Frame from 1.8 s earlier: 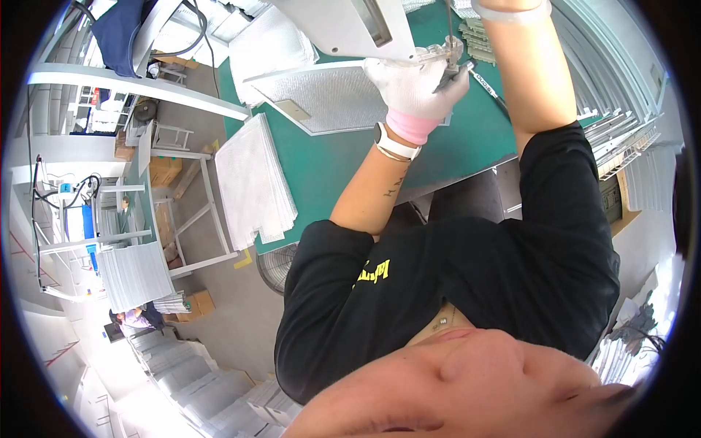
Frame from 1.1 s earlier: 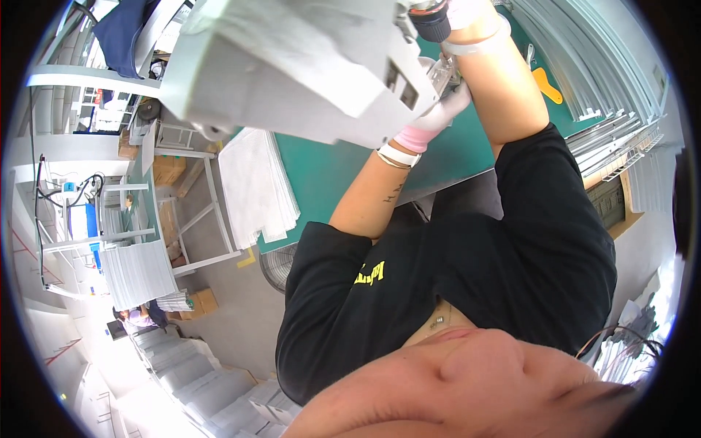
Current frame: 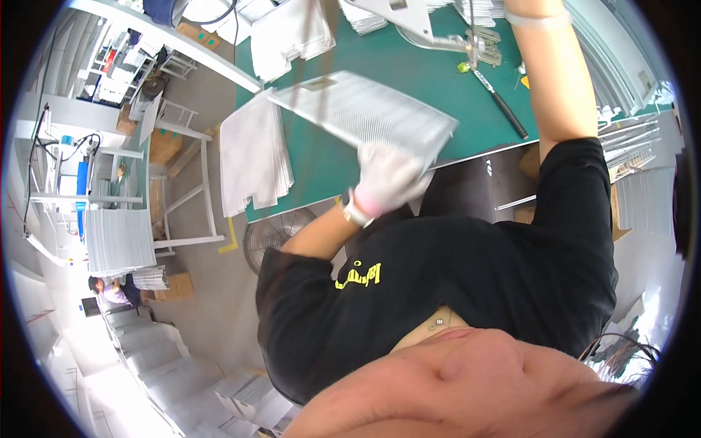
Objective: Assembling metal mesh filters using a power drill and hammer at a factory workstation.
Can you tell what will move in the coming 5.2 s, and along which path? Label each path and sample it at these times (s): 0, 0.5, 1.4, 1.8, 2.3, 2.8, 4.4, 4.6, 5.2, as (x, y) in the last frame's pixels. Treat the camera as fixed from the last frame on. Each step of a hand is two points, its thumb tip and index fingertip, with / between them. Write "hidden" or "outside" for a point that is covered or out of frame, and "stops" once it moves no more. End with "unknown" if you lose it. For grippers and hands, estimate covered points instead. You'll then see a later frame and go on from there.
framed metal mesh filter: (367, 115) (400, 166) (458, 186) (464, 190) (466, 189) (459, 188) (404, 139) (388, 125) (363, 116)
power drill with grey screw feeder: (416, 20) (394, 48) (372, 92) (394, 97) (395, 97) (406, 83) hidden hidden hidden
left hand: (425, 174)/(416, 177) (354, 126)/(342, 112) (434, 181)/(424, 159) (442, 187)/(434, 171) (442, 188)/(439, 163) (434, 183)/(428, 163) (379, 92)/(368, 88) (351, 50)/(339, 53) (319, 41)/(305, 44)

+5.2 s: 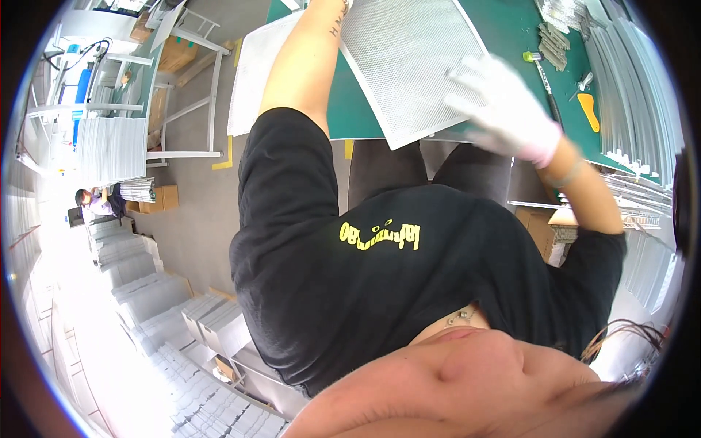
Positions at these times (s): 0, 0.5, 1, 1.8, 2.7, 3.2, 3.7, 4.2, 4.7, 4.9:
framed metal mesh filter: (407, 64) (454, 61) (465, 64) (465, 43) (388, 6) (399, 7) (400, 6) (432, 60) (533, 123) (642, 147)
hammer with black handle: (547, 88) (547, 88) (547, 88) (555, 94) (524, 84) hidden (576, 92) (539, 103) stops
left hand: outside (468, 55)/(476, 34) (493, 55)/(492, 41) (494, 23)/(503, 15) (498, 27)/(489, 21) (515, 31)/outside (518, 31)/outside (279, 28)/outside (360, 21)/(352, 1) (295, 108)/(266, 95)
right hand: (483, 113)/(461, 85) (474, 86)/(473, 72) (480, 95)/(483, 72) (546, 117)/(546, 98) (506, 122)/(510, 98) (639, 118)/(648, 75) (590, 131)/(582, 90) (546, 105)/(568, 81) (609, 185)/(615, 170) (654, 258)/(660, 245)

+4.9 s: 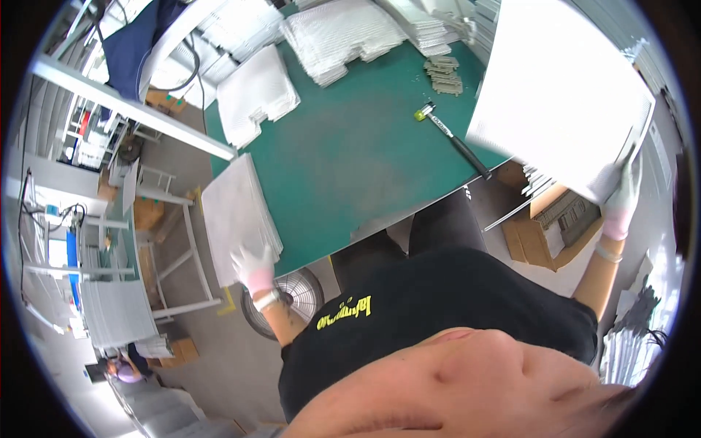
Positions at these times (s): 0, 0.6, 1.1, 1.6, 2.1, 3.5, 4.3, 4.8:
framed metal mesh filter: (559, 93) (570, 45) (566, 42) hidden hidden hidden hidden hidden
notched metal mesh sheet: (239, 214) (239, 215) (347, 176) (340, 166) stops
left hand: (267, 247)/(238, 244) (211, 253)/(211, 252) (398, 221)/(382, 202) (241, 116)/(220, 122) (245, 119)/(229, 125) (243, 122)/(240, 127) (229, 118)/(222, 121) (220, 132)/(223, 127)
right hand: (628, 165)/(626, 149) (617, 67)/(623, 66) (401, 178)/(391, 162) (387, 161)/(373, 148) (389, 162)/(375, 148) (392, 162)/(381, 149) stops

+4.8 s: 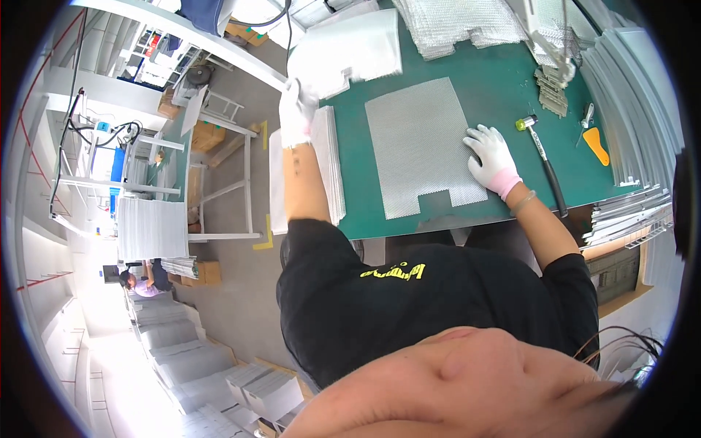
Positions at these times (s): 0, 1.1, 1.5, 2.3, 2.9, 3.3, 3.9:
notched metal mesh sheet: (345, 49) (419, 144) (423, 141) (416, 148) hidden hidden hidden
notched metal mesh sheet: hidden (296, 182) (296, 182) (310, 171) (421, 145) stops
left hand: (297, 81)/(300, 76) (428, 227)/(427, 222) (377, 180)/(357, 165) (292, 213)/(259, 205) (398, 188)/(367, 165) (392, 184)/(376, 164) (394, 186)/(382, 168)
right hand: (473, 157)/(468, 139) (466, 180)/(469, 146) (477, 159)/(490, 121) (470, 184)/(475, 154) (482, 184)/(486, 139) (469, 172)/(473, 143) (467, 173)/(469, 146)

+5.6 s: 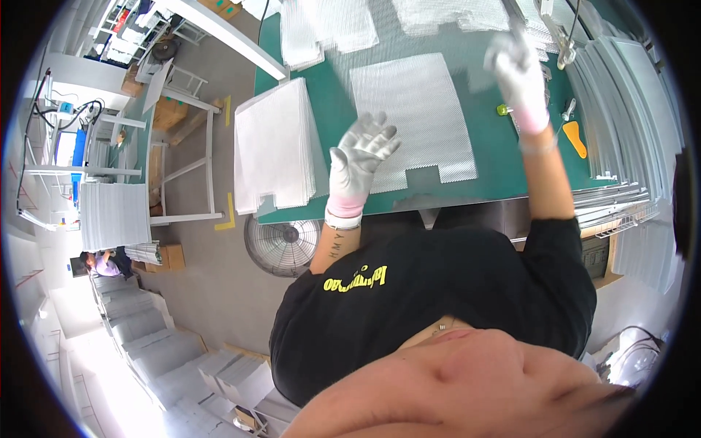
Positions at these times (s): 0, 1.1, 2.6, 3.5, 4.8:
notched metal mesh sheet: (422, 71) (414, 120) (406, 125) hidden hidden
notched metal mesh sheet: (279, 145) (279, 145) (304, 139) (409, 119) (419, 115)
left hand: (359, 144)/(375, 117) (393, 171)/(362, 148) (261, 191)/(284, 165) (384, 154)/(356, 128) (373, 166)/(352, 134)
right hand: (510, 65)/(516, 38) (467, 158)/(470, 135) (428, 125)/(416, 111) (460, 146)/(462, 126) outside

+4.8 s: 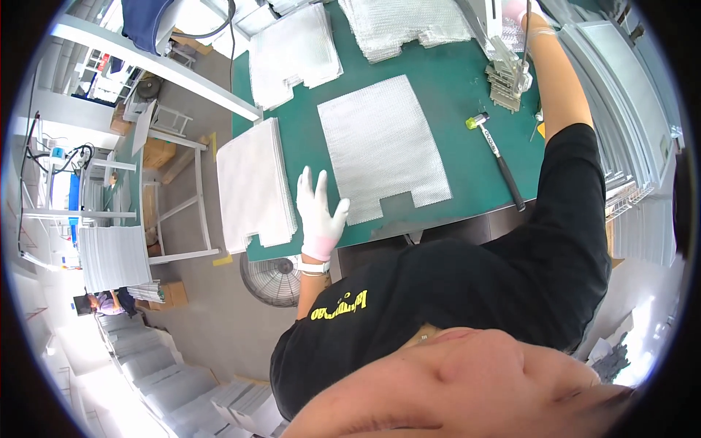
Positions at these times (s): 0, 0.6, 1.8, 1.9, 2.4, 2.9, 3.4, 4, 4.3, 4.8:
notched metal mesh sheet: hidden (339, 127) (378, 148) (379, 148) (391, 152) (385, 179) stops
grey plastic latch: hidden hidden hidden hidden hidden (514, 61) (416, 238) (409, 242) (409, 240) (405, 237)
left hand: (346, 202)/(321, 175) (341, 177)/(328, 159) (369, 185)/(341, 161) (369, 185)/(341, 161) (369, 194)/(354, 163) (400, 260)/(403, 255) (386, 233)/(393, 232) (403, 238)/(408, 236) (397, 238)/(408, 234) (399, 255)/(404, 243)
right hand: outside (412, 191)/(414, 146) (430, 172)/(436, 144) (430, 171)/(436, 144) (488, 70)/(497, 62) (521, 69)/(528, 50) (417, 240)/(411, 236) (428, 222)/(423, 229) (429, 224)/(427, 228) (413, 238)/(409, 238)

